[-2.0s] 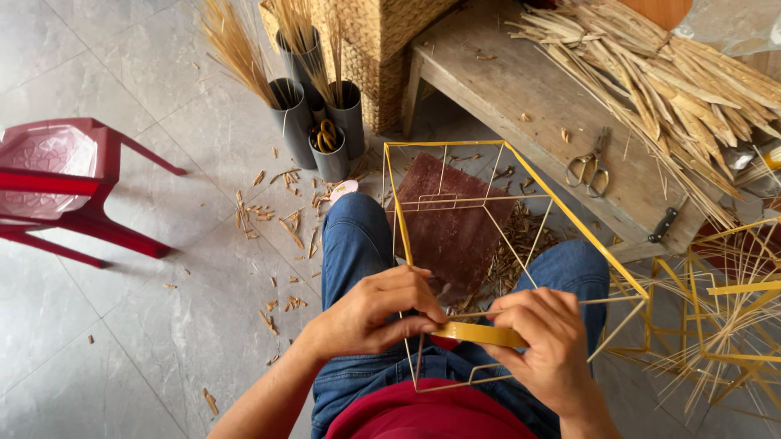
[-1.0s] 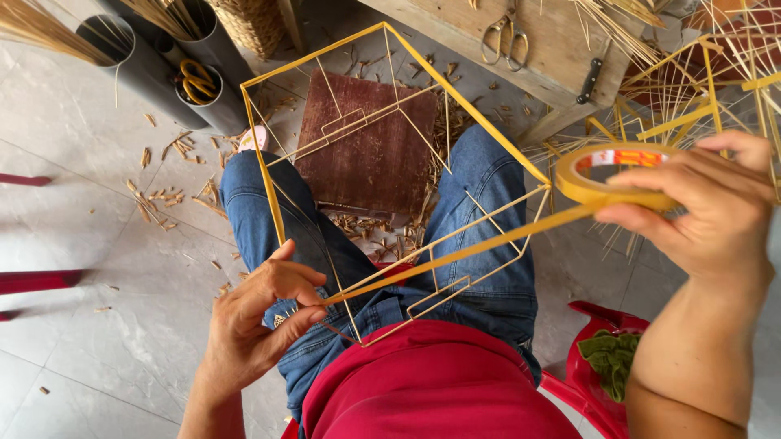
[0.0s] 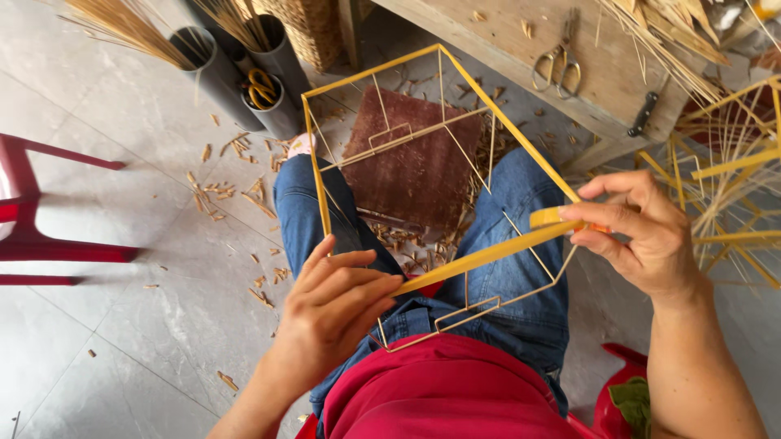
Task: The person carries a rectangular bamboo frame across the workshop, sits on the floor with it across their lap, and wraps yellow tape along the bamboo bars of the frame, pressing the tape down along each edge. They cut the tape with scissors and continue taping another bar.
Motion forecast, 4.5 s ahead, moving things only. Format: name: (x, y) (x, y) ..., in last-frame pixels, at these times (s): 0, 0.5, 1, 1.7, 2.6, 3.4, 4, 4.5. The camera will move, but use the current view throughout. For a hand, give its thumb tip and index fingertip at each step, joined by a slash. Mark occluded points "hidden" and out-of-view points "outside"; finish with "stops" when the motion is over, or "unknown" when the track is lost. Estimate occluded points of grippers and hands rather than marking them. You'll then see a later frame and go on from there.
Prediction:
rectangular bamboo frame: (433, 195) (444, 189) (444, 185) (445, 189) (437, 166) (438, 170) (446, 166) (460, 167)
roll of yellow tape: (571, 221) (559, 213) (558, 211) (549, 204) (444, 200) (477, 206) (684, 211) (647, 218)
left hand: (389, 302)/(395, 280) (481, 262)/(470, 260) (549, 229)/(545, 216) (580, 231)/(561, 201) (389, 214)/(401, 251) (408, 240)/(387, 228) (383, 256)/(383, 244) (385, 256)/(385, 249)
right hand: (574, 230)/(571, 209) (568, 209)/(567, 197) (572, 203)/(576, 180) (556, 232)/(569, 227) (454, 237)/(445, 195) (465, 225)/(459, 177) (644, 247)/(652, 183) (621, 243)/(657, 205)

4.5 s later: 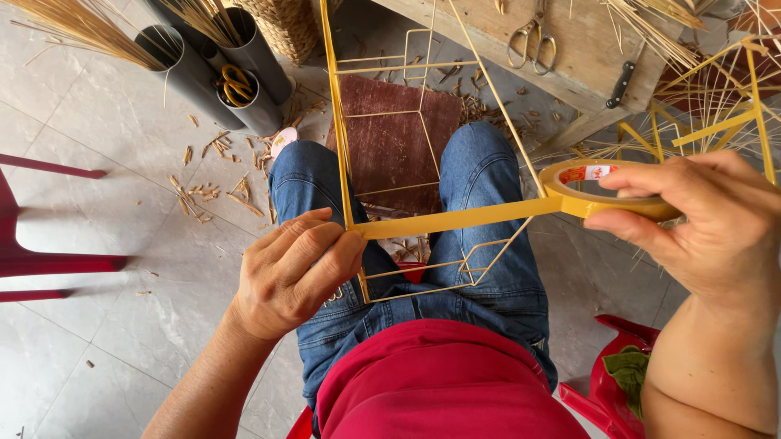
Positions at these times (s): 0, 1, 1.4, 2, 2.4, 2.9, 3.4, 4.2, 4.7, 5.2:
rectangular bamboo frame: (427, 152) (416, 147) (413, 148) (425, 140) (368, 152) (427, 168) (413, 174) (395, 167) (410, 162) (422, 164)
roll of yellow tape: (610, 190) (515, 172) (507, 172) (524, 192) (474, 182) (395, 214) (393, 207) (398, 218) (671, 197) (614, 204)
left hand: (362, 245)/(359, 238) (406, 228)/(403, 195) (462, 229)/(433, 208) (526, 223)/(530, 185) (450, 215)/(442, 210) (337, 229)/(363, 263) (333, 224)/(308, 224) (347, 237)/(329, 229) (326, 242)/(319, 240) (316, 243)/(305, 245)
right hand: (588, 216)/(618, 177) (520, 194)/(518, 177) (524, 185)/(524, 175) (533, 227)/(540, 193) (470, 218)/(482, 194) (411, 244)/(395, 215) (409, 225)/(410, 191) (382, 246)/(360, 181) (692, 237)/(668, 175) (606, 232)/(616, 202)

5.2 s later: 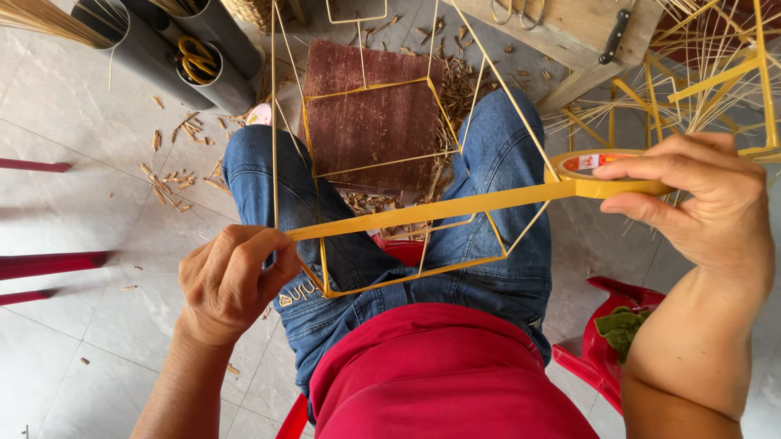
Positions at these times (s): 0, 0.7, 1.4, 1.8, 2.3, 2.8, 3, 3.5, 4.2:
rectangular bamboo frame: (400, 140) (395, 142) (398, 138) (413, 123) (421, 113) (409, 119) (410, 118) (420, 111) (353, 189)
roll of yellow tape: (610, 173) (571, 168) (542, 169) (554, 147) (552, 135) (550, 139) (545, 138) (534, 156) (502, 212)
left hand: (291, 235)/(277, 239) (307, 231)/(280, 233) (363, 217)/(340, 221) (440, 190)/(448, 175) (469, 171)/(479, 146) (364, 200)/(333, 195) (393, 196)/(369, 162) (562, 170)/(571, 163) (471, 275)/(433, 253)
right hand: (600, 204)/(612, 171) (584, 203)/(569, 174) (547, 176)/(554, 165) (575, 158)/(569, 156) (560, 120)/(557, 116) (561, 120)/(560, 111) (562, 124)/(561, 113) (570, 136)/(570, 117) (496, 201)/(515, 188)

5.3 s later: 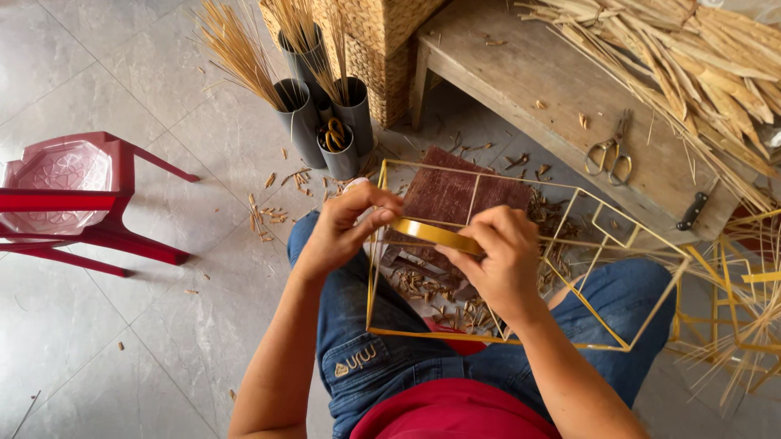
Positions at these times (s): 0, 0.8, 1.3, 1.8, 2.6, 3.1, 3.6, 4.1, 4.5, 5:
rectangular bamboo frame: (512, 256) (499, 249) (490, 255) (497, 253) (497, 251) (494, 250) (492, 250) (492, 252) (494, 248) (502, 248)
roll of yellow tape: (437, 235) (650, 292) (728, 292) (693, 271) (660, 263) (646, 264) (638, 266) (635, 266) stops
left hand: (394, 214)/(396, 212) (365, 239)/(361, 238) (359, 235)/(354, 239) (357, 234)/(354, 237) (366, 235)/(370, 233) (473, 237)/(461, 237) (518, 244)/(491, 246) (601, 253)/(590, 250) (614, 253)/(595, 250) (452, 233)/(428, 229)
right hand: (439, 249)/(463, 240) (667, 342)/(665, 301) (702, 308)/(728, 301) (683, 266)/(693, 270) (644, 269)/(647, 258) (648, 256)/(652, 254) (643, 253)/(650, 252) (641, 252)/(646, 249) (655, 252)/(651, 249) (652, 248)/(645, 244)

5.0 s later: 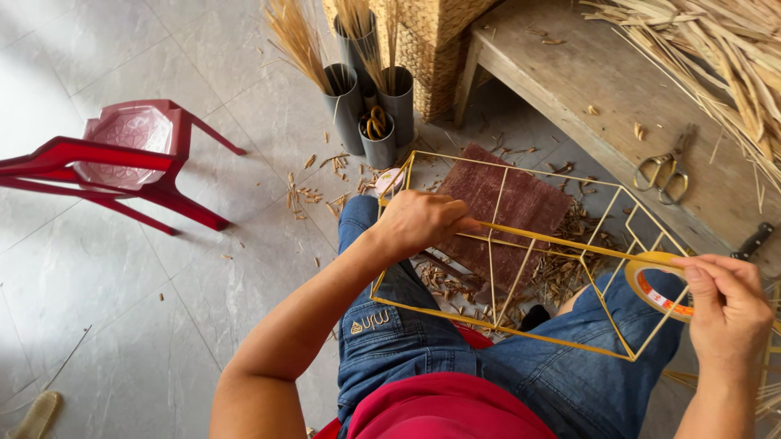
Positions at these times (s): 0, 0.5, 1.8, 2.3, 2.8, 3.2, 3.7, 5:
rectangular bamboo frame: (527, 250) (527, 250) (565, 286) (547, 272) (536, 268) (540, 266) (538, 269) (526, 280)
roll of yellow tape: (665, 285) (664, 287) (561, 348) (539, 406) outside (751, 409) (675, 364) (623, 354)
left hand: (477, 227)/(454, 221) (621, 275)/(631, 258) (515, 341)/(514, 312) (458, 359)/(471, 331) (422, 339)/(414, 323) (416, 326)/(409, 318) (423, 317)/(423, 310) (469, 328)/(456, 312)
right hand: (693, 271)/(687, 266) (691, 270)/(685, 264) (576, 365)/(606, 349) outside/(564, 431) outside (719, 434)/(761, 420) (668, 390)/(658, 364) (646, 361)/(641, 337)

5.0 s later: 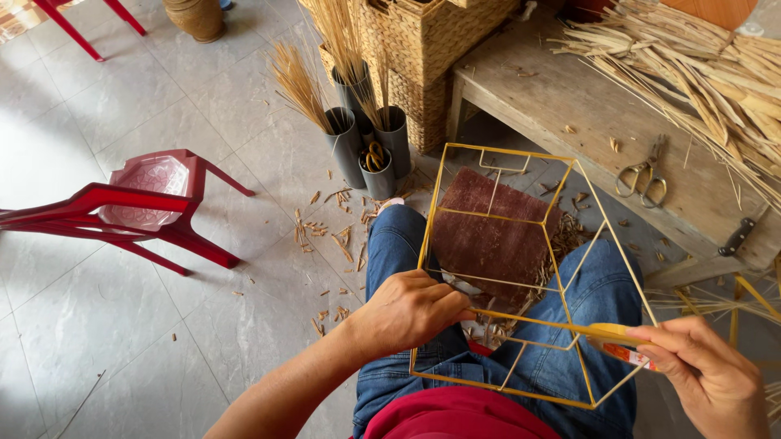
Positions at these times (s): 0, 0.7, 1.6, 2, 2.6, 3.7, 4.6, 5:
rectangular bamboo frame: (522, 278) (532, 266) (509, 284) (561, 272) (533, 273) (522, 272) stops
roll of yellow tape: (625, 345) (628, 340) (550, 372) (502, 299) (434, 282) (754, 273) (707, 264) (687, 272)
left hand: (473, 324)/(459, 310) (586, 348)/(606, 318) (542, 414)/(512, 386) (457, 311)/(444, 287) (398, 275)/(398, 266) (391, 266)/(390, 266) (386, 264)/(384, 260) (408, 261)/(410, 262)
right hand: (647, 349)/(639, 326) (642, 350)/(644, 329) (569, 373)/(588, 358) (525, 315)/(542, 298) (447, 303)/(464, 285) (745, 280)/(759, 281) (707, 264)/(697, 253) (688, 271)/(689, 265)

